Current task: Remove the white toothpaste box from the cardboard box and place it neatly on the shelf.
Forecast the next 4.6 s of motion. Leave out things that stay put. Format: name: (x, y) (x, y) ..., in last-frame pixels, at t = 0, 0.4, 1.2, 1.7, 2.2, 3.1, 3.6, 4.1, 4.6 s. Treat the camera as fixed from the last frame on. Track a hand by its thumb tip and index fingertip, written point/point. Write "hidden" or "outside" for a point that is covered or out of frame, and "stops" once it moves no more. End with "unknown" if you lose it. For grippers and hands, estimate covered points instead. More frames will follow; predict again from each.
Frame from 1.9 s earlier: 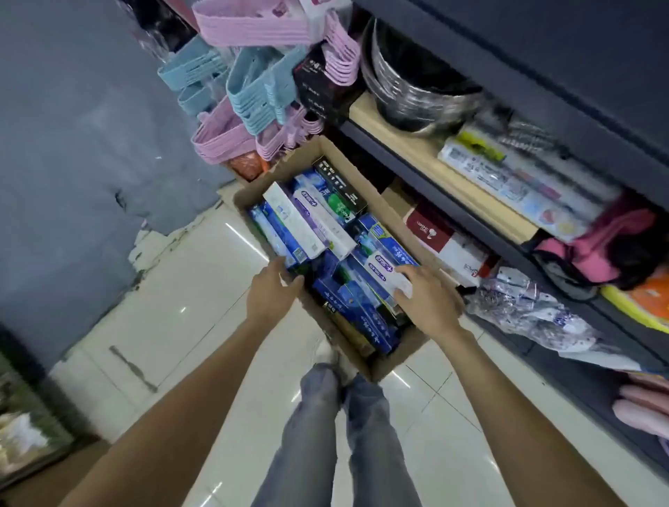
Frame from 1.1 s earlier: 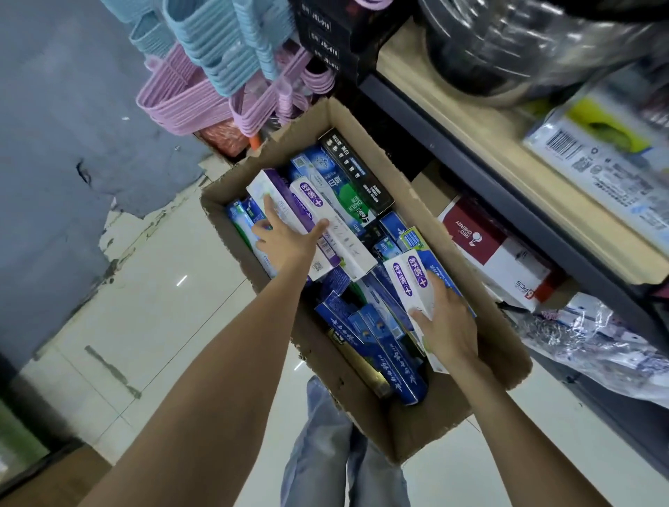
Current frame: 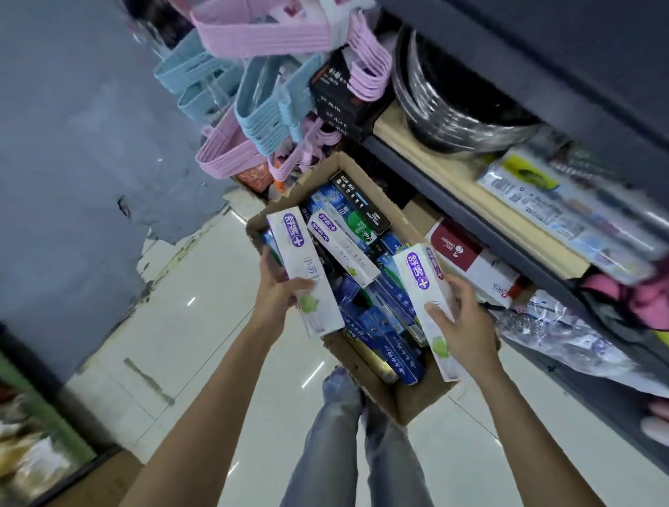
white toothpaste box with purple logo: (434, 312) outside outside outside outside stops
white toothpaste box with purple logo: (305, 272) (405, 293) outside outside outside outside stops
white toothpaste box with purple logo: (344, 247) (344, 247) (344, 247) (344, 247) (344, 247) (344, 247) (344, 247) (340, 247) (388, 255)
left hand: (313, 283)/(281, 243) (432, 249)/(424, 242) outside outside outside outside (338, 349)/(320, 339) (312, 307)/(296, 292) (365, 288)/(343, 264)
right hand: (427, 304)/(441, 279) outside outside outside outside outside (432, 315)/(418, 297) (348, 265)/(347, 229) (398, 272)/(406, 249)

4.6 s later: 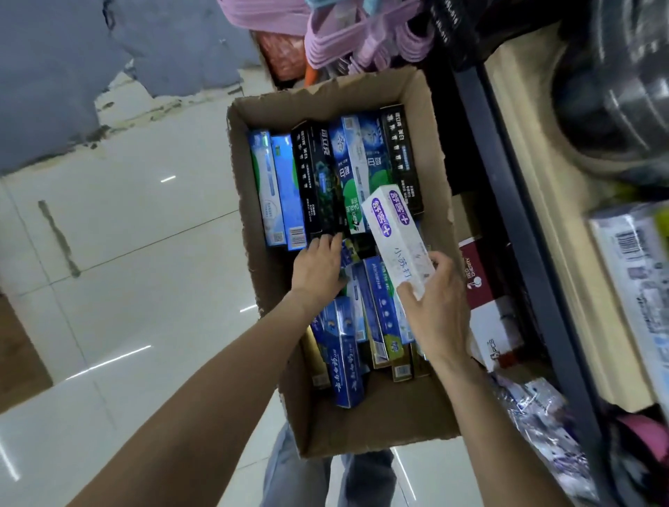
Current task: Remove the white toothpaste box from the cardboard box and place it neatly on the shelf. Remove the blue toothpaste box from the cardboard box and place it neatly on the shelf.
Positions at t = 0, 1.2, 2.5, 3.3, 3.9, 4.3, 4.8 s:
blue toothpaste box with green end: (337, 259) hidden hidden outside outside outside outside

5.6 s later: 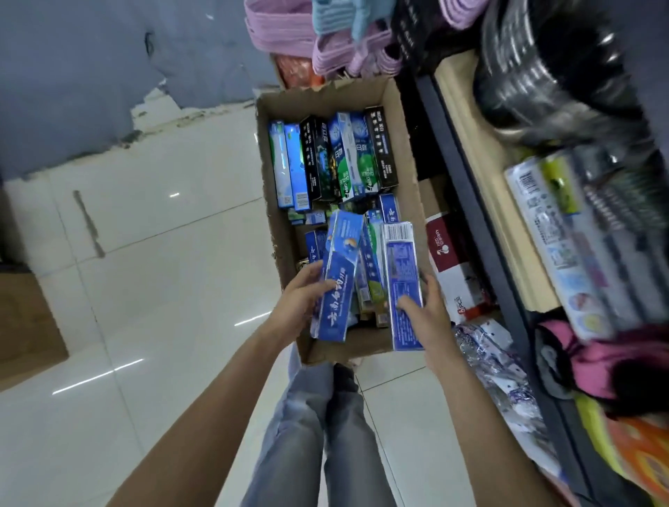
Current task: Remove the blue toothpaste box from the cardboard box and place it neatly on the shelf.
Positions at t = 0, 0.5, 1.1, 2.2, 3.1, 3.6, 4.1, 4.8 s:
blue toothpaste box with green end: (402, 285) (484, 247) outside outside outside stops
blue toothpaste box with light blue end: (339, 276) (388, 203) (575, 158) outside outside outside outside outside
left hand: (334, 285)/(334, 268) (390, 201)/(388, 195) outside/(580, 103) outside outside outside (621, 201)/(615, 182) (315, 271)/(314, 247)
right hand: (389, 292)/(407, 263) (461, 273)/(506, 196) outside outside outside outside outside (352, 275)/(378, 247)

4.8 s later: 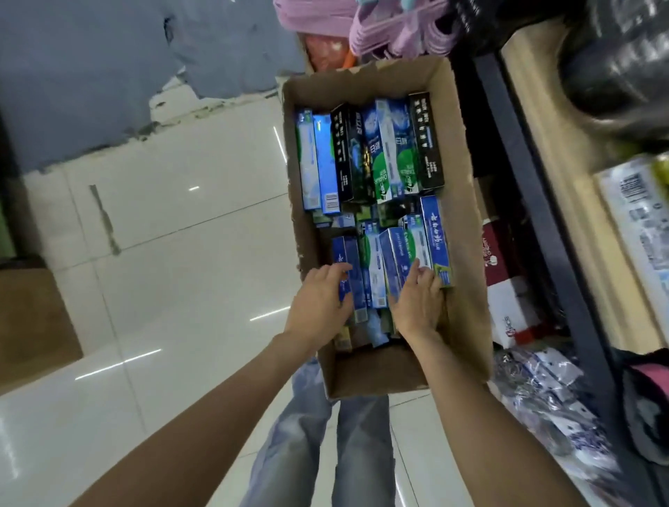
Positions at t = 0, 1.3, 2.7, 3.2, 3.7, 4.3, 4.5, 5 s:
blue toothpaste box with green end: (395, 263) (435, 266) (430, 282) outside hidden hidden hidden hidden
blue toothpaste box with green end: (350, 276) (366, 267) (331, 256) outside hidden hidden hidden hidden
left hand: (347, 288)/(347, 259) (359, 269)/(353, 252) (345, 240)/(327, 237) unknown
right hand: (386, 290)/(418, 258) (443, 284)/(432, 252) (428, 293)/(443, 272) unknown

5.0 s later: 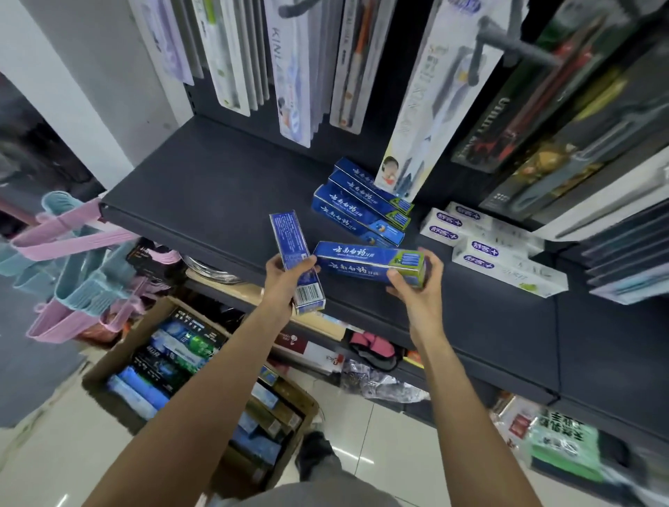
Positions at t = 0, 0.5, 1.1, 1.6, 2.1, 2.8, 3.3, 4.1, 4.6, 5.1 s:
blue toothpaste box with green end: (370, 262) (345, 234) (347, 227) stops
blue toothpaste box with green end: (297, 261) (272, 255) (346, 255) (330, 242) (348, 240) stops
blue toothpaste box with green end: (261, 361) (261, 361) (261, 361) (261, 361) (261, 361) (261, 361) (255, 365) (248, 394) (244, 381) (283, 353)
blue and green Darlie toothpaste box: (144, 389) (144, 389) (144, 389) (144, 389) (144, 389) (144, 389) (144, 389) (142, 385) (129, 373) (165, 342)
left hand: (317, 263)/(293, 256) (280, 261)/(262, 244) (297, 235)/(288, 228) (289, 235)/(285, 216) (255, 275)/(257, 252) (171, 429)/(170, 412) (207, 390)/(199, 375) (168, 420)/(183, 392) (136, 375)/(132, 361) (115, 315)/(110, 314)
right hand: (388, 273)/(410, 253) (369, 259)/(390, 233) (378, 271)/(371, 267) (356, 268)/(364, 241) (337, 298)/(335, 276) (239, 405)/(243, 381) (243, 391)/(259, 365) (235, 402)/(244, 392) (229, 387)/(231, 382) (253, 377)/(255, 371)

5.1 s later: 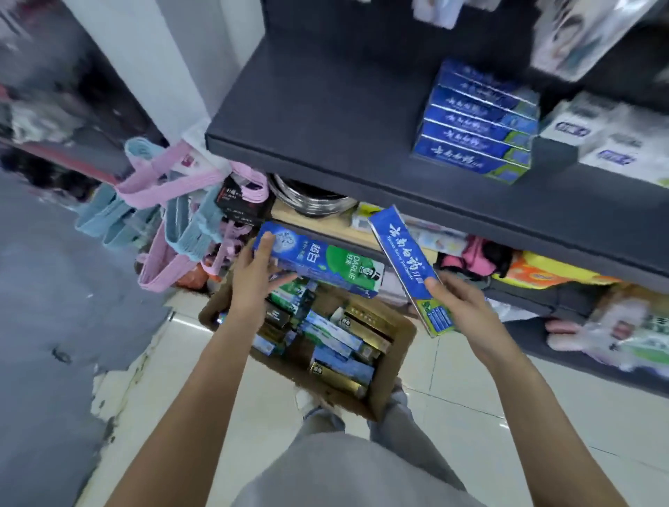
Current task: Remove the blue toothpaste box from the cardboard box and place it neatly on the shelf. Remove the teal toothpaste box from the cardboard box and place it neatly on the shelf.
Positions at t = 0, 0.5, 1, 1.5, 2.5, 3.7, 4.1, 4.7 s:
blue toothpaste box with green end: (412, 270) (471, 170) (460, 168) (473, 171) (473, 171) (473, 171) (473, 171) hidden
blue and green Darlie toothpaste box: (320, 259) (409, 195) (397, 158) (368, 125) (338, 140) (408, 63) (398, 67) hidden
left hand: (270, 236)/(268, 235) (339, 172)/(344, 181) (332, 135)/(333, 148) (297, 144)/(306, 141) (328, 169)/(351, 176) (285, 163)/(288, 146) (279, 185)/(281, 169) (234, 333)/(207, 328)
right hand: (424, 282)/(418, 278) (497, 187)/(504, 160) (491, 177)/(505, 156) (402, 145)/(415, 133) (340, 154)/(349, 128) (392, 95)/(409, 54) (331, 170)/(322, 162) (281, 303)/(276, 283)

